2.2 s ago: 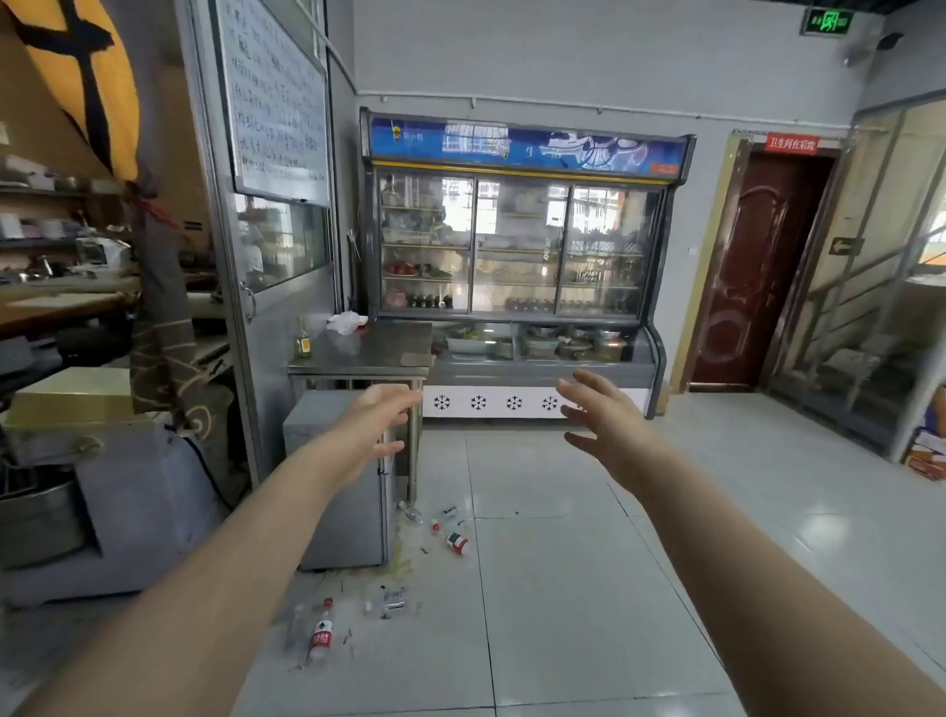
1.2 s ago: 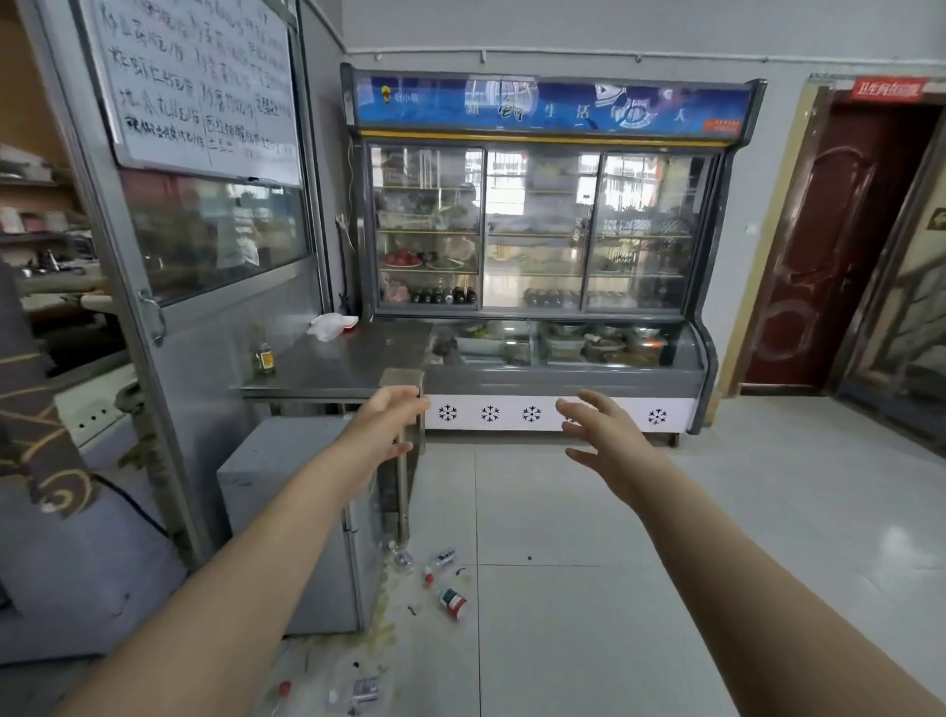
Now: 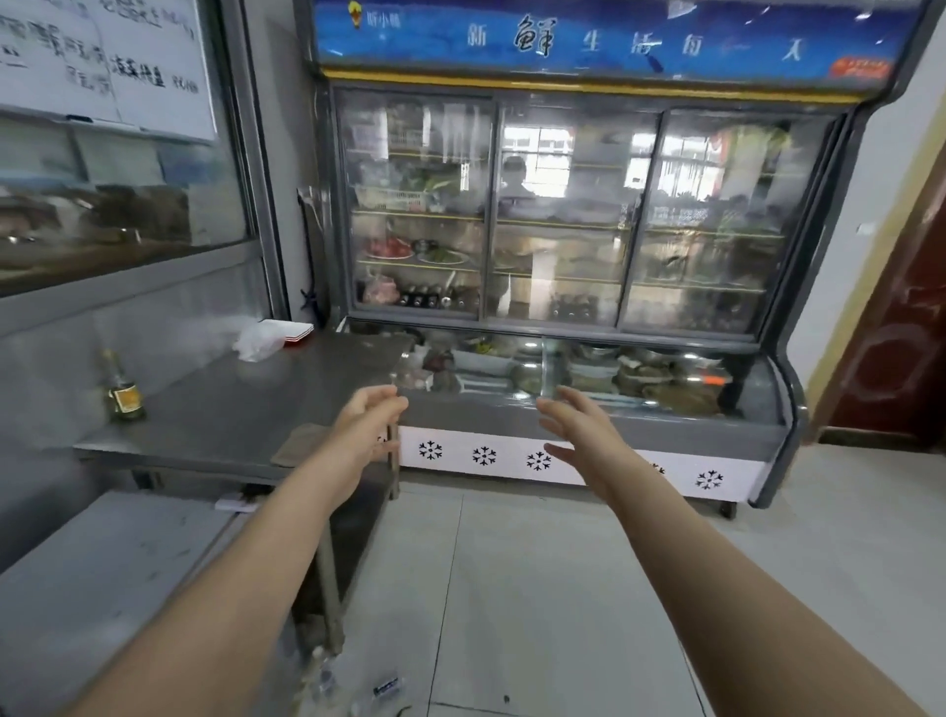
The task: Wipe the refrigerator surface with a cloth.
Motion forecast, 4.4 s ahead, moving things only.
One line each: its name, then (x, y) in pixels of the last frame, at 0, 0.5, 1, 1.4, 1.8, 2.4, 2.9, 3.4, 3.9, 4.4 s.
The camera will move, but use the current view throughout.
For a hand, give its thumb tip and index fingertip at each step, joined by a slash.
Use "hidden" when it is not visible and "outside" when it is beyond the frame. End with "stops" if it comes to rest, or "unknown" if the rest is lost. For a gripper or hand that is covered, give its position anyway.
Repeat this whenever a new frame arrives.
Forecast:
gray-brown cloth: (307, 445) (307, 445) (307, 445) (307, 445) (307, 445) (316, 449) (314, 457) (318, 438) (310, 454) (269, 509)
left hand: (402, 399)/(399, 390) (402, 355)/(397, 349) (334, 351)/(329, 348) (288, 369)/(281, 372) (289, 405)/(281, 410) (299, 447)/(295, 447) (295, 451)/(291, 452) (296, 440)/(281, 450) (278, 461)/(260, 470) (222, 506)/(196, 514)
right hand: (534, 400)/(551, 384) (484, 345)/(490, 342) (389, 326)/(395, 326) (328, 352)/(326, 352) (314, 395)/(311, 399) (316, 436)/(318, 433) (312, 440)/(317, 440) (307, 417)/(305, 416) (299, 428)/(295, 431) (255, 480)/(253, 476)

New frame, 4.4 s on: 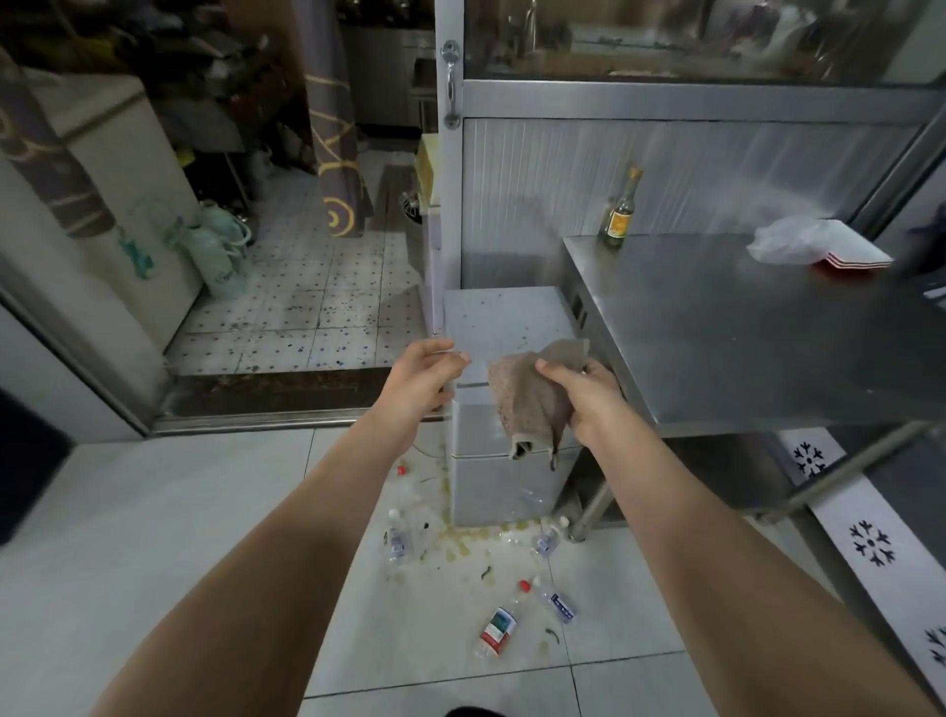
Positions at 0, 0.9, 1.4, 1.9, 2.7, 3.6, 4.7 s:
gray-brown cloth: (534, 396) (506, 347) (487, 354) (489, 382) (491, 373) (500, 385) (519, 377)
left hand: (466, 354)/(455, 342) (452, 277)/(452, 271) (454, 294)/(457, 291) (464, 327)/(464, 320) (461, 347)/(462, 346) (483, 353)/(498, 347) (485, 348)/(502, 348)
right hand: (534, 361)/(551, 357) (507, 316)/(519, 325) (479, 323)/(495, 332) (496, 367)/(510, 370) (483, 356)/(484, 361) (482, 361)/(501, 365) (504, 352)/(523, 359)

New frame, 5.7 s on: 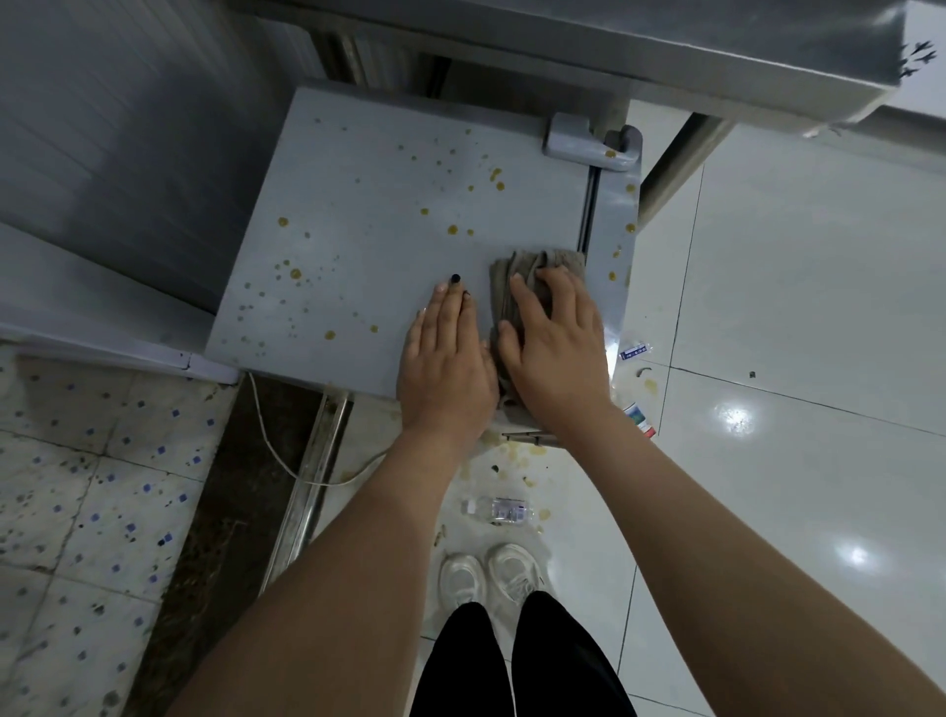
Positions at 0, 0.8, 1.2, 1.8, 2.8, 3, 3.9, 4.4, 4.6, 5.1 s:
gray-brown cloth: (532, 310) (590, 348) (597, 313) (613, 214) (608, 257) (607, 256) (578, 169) (577, 173) (575, 171) (503, 199)
left hand: (477, 334)/(460, 297) (484, 337)/(463, 287) (554, 280)/(548, 236) (560, 276)/(544, 244) (566, 270)/(547, 231) (561, 273)/(543, 238) (554, 274)/(540, 242) (553, 275)/(538, 239) (555, 275)/(538, 238) (543, 272)/(528, 246)
right hand: (508, 319)/(521, 285) (579, 324)/(596, 290) (586, 299)/(601, 269) (605, 203)/(617, 176) (599, 250)/(618, 218) (601, 247)/(614, 218) (571, 165)/(578, 137) (573, 163)/(564, 141) (569, 158)/(560, 147) (493, 190)/(478, 164)

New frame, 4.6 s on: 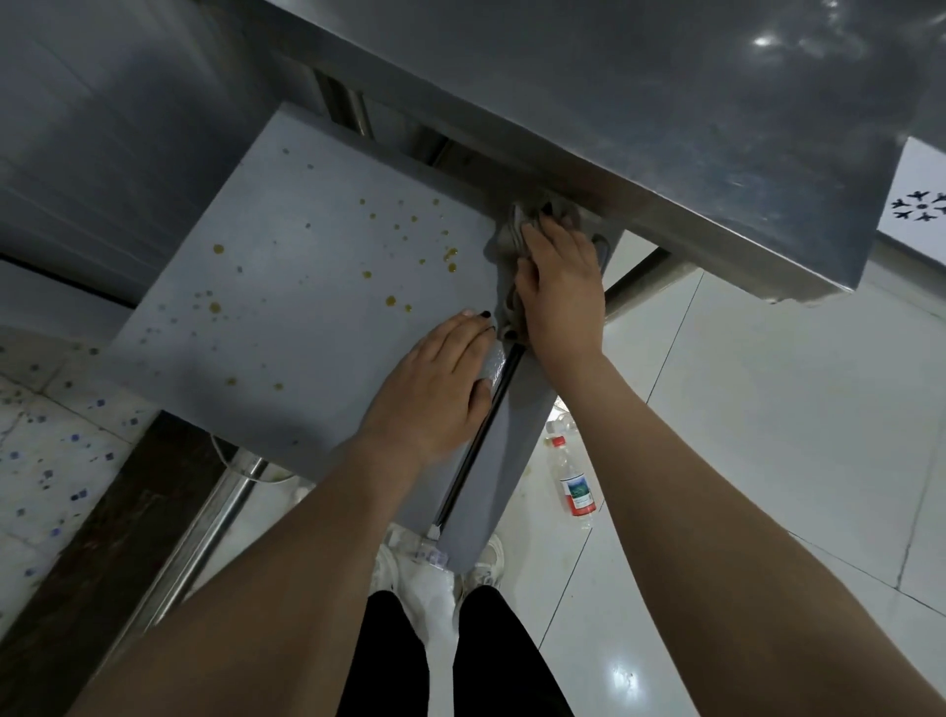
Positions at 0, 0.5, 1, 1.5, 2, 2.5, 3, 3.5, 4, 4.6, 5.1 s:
gray-brown cloth: (532, 271) (448, 284) (428, 311) (362, 249) (408, 309) (359, 257) (384, 239) (433, 251) (445, 268) (413, 295) (406, 253)
left hand: (482, 374)/(480, 327) (466, 371)/(458, 342) (410, 373)/(383, 358) (391, 352)/(331, 315) (393, 353)/(337, 316) (395, 355)/(339, 318) (395, 355)/(337, 316) (394, 354)/(337, 317) (395, 355)/(339, 317) (395, 357)/(345, 321) (365, 369)/(337, 319)
right hand: (526, 259)/(525, 240) (438, 274)/(432, 242) (412, 306)/(399, 281) (337, 240)/(322, 205) (391, 310)/(381, 288) (335, 254)/(323, 224) (358, 222)/(350, 188) (410, 236)/(408, 201) (421, 262)/(418, 235) (397, 295)/(394, 273) (386, 241)/(389, 207)

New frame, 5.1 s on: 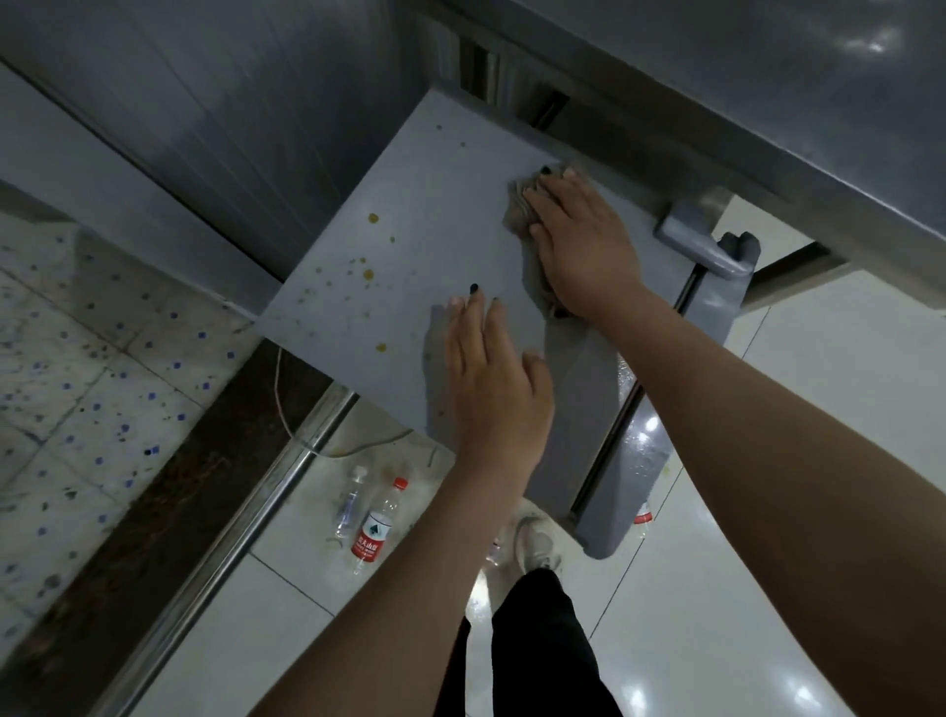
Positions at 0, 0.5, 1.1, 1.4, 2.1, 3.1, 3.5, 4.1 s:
gray-brown cloth: (550, 237) (542, 239) (350, 346) (319, 342) (331, 336) (351, 302) (389, 336) (390, 246)
left hand: (520, 346)/(491, 295) (255, 301)/(275, 285) (264, 309)/(295, 297) (260, 306)/(294, 288) (271, 302)/(298, 293) (274, 302)/(286, 305) (276, 295)/(275, 273) (326, 267)/(311, 230)
right hand: (536, 222)/(536, 190) (525, 224)/(532, 184) (329, 342)/(331, 317) (286, 346)/(287, 316) (297, 332)/(316, 298) (325, 284)/(332, 244) (363, 321)/(375, 281) (362, 225)/(370, 191)

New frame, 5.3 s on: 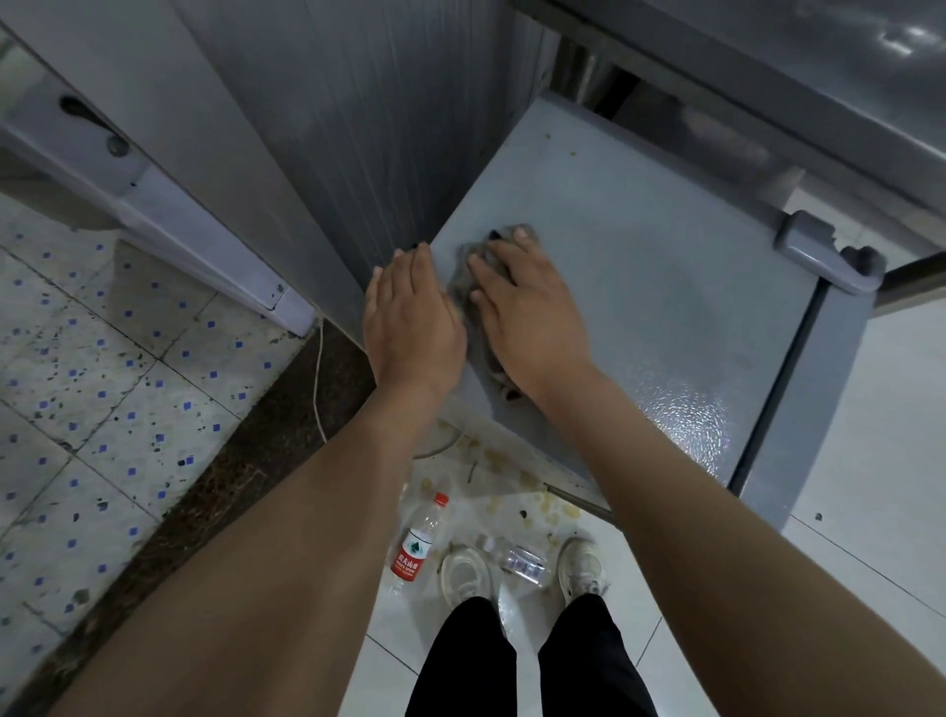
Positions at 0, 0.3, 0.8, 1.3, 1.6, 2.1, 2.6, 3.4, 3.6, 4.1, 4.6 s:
gray-brown cloth: (494, 308) (494, 259) (522, 372) (575, 321) (501, 340) (485, 321) (450, 316) (495, 276) (505, 264) (513, 198) (584, 190)
left hand: (430, 283)/(413, 240) (423, 286)/(413, 240) (423, 283)/(412, 240) (426, 283)/(410, 242) (424, 281)/(412, 239) (407, 295)/(401, 262) (358, 319)/(375, 335) (368, 309)/(376, 326) (390, 293)/(379, 292) (469, 227)/(449, 183) (477, 229)/(459, 184)
right hand: (480, 291)/(484, 272) (480, 232)/(482, 206) (512, 361)/(512, 329) (559, 294)/(568, 262) (486, 333)/(488, 301) (472, 309)/(471, 281) (431, 309)/(427, 280) (476, 242)/(479, 202) (486, 235)/(487, 196) (498, 164)/(505, 140) (581, 154)/(593, 134)

